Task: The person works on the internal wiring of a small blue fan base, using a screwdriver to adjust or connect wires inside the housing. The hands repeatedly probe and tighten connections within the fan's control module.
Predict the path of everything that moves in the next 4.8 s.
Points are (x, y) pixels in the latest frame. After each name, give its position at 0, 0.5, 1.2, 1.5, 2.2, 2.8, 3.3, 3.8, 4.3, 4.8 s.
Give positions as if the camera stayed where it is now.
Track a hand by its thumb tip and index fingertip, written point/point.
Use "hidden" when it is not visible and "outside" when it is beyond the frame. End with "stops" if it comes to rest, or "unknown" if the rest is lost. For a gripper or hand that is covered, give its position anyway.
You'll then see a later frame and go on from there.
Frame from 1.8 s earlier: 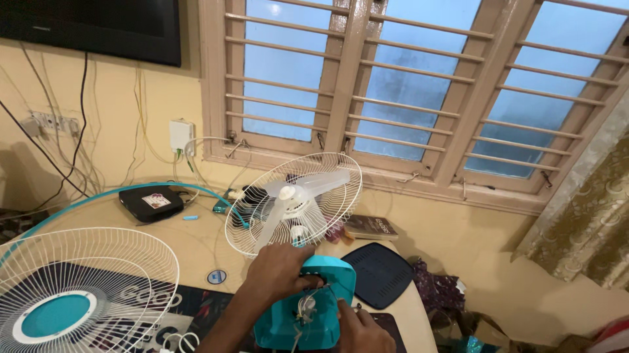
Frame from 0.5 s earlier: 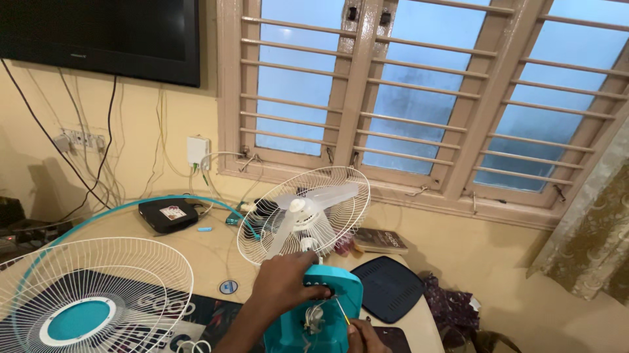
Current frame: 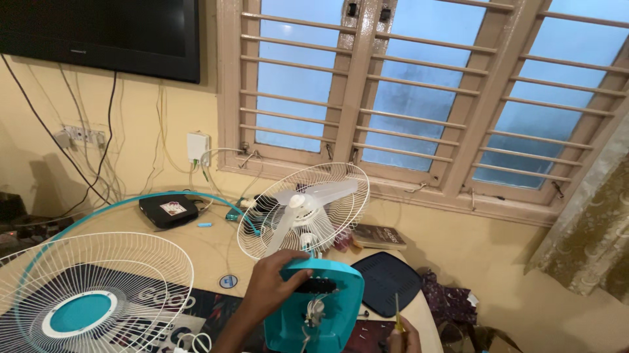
yellow-handled screwdriver: (399, 323) (371, 337) (363, 338) (363, 335) (371, 337) (342, 322) (324, 310) (310, 312) (309, 311) (307, 307)
left hand: (309, 273)/(306, 256) (301, 278)/(302, 259) (297, 285)/(297, 258) (288, 292)/(296, 256) (283, 297)/(296, 257) (282, 301)/(295, 257) (292, 288)/(294, 258) stops
right hand: (393, 322)/(389, 319) (374, 320)/(372, 318) (371, 321)/(370, 318) (372, 322)/(371, 319) (369, 323)/(370, 319) (343, 322)/(349, 312) (328, 320)/(329, 301) (316, 327)/(313, 318) (317, 325)/(315, 317) (319, 329)/(314, 310)

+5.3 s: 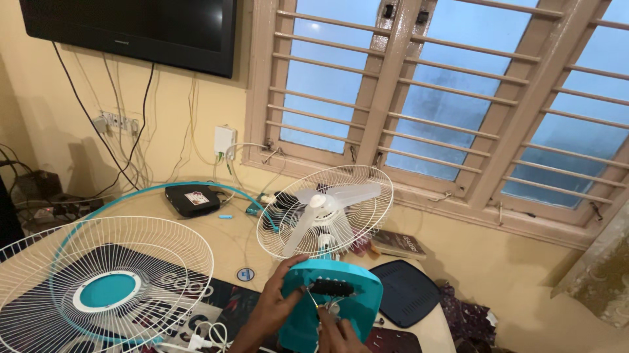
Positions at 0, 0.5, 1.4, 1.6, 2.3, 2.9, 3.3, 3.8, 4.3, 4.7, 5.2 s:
yellow-handled screwdriver: (317, 308) (317, 307) (313, 313) (314, 314) (319, 317) (318, 308) (326, 306) (312, 296) (309, 295) (311, 308) (319, 315)
right hand: (325, 327)/(322, 313) (321, 325)/(320, 307) (314, 322)/(317, 308) (316, 320)/(317, 307) (316, 323)/(324, 318) (316, 314)/(323, 304) (322, 310)/(327, 304) (316, 320)/(314, 295) (312, 314)/(310, 295) (316, 312)/(308, 301) (325, 314)/(315, 303)

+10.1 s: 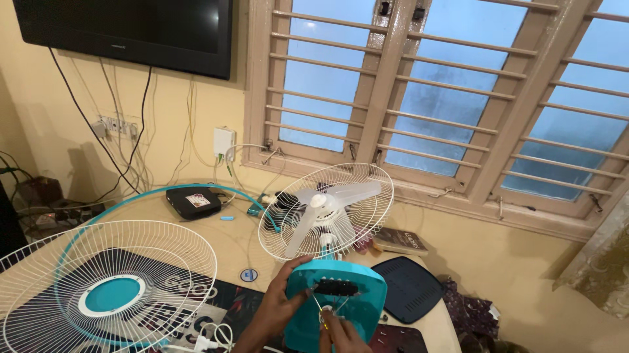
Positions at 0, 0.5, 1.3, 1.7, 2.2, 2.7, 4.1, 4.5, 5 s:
right hand: (325, 327)/(325, 308) (326, 327)/(328, 309) (323, 318)/(317, 314) (333, 315)/(326, 311) (324, 327)/(325, 307) (327, 326)/(327, 309) (332, 320)/(316, 315) (328, 320)/(329, 319) (325, 327)/(328, 308)

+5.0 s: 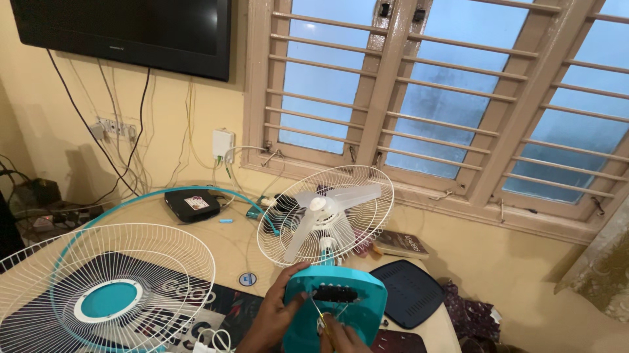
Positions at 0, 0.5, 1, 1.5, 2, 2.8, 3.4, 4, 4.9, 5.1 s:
right hand: (325, 331)/(327, 312) (321, 328)/(326, 311) (320, 330)/(323, 318) (328, 325)/(310, 320) (332, 325)/(337, 322) (326, 331)/(323, 320) (325, 330)/(322, 318) (323, 324)/(320, 309) (324, 325)/(319, 313) (335, 325)/(337, 320)

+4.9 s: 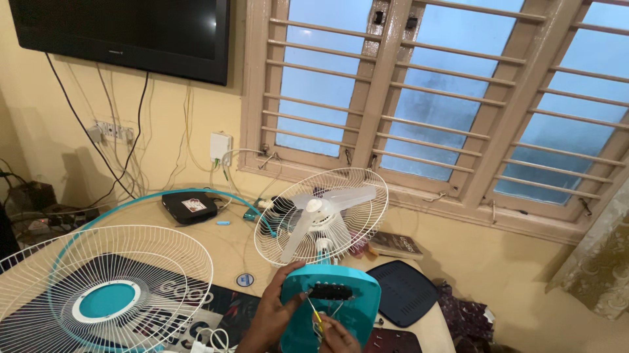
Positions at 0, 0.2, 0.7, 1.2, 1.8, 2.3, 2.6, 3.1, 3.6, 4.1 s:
yellow-handled screwdriver: (318, 318) (329, 318) (316, 315) (317, 318) (315, 315) (314, 313) (315, 322) (313, 325) (332, 325) (319, 322)
right hand: (322, 326)/(318, 315) (334, 326)/(335, 321) (324, 329)/(323, 319) (321, 329)/(320, 317) (319, 329)/(318, 316) (314, 329)/(315, 315) (312, 326)/(317, 317) (317, 321)/(315, 313) (330, 326)/(335, 323) (320, 330)/(323, 321)

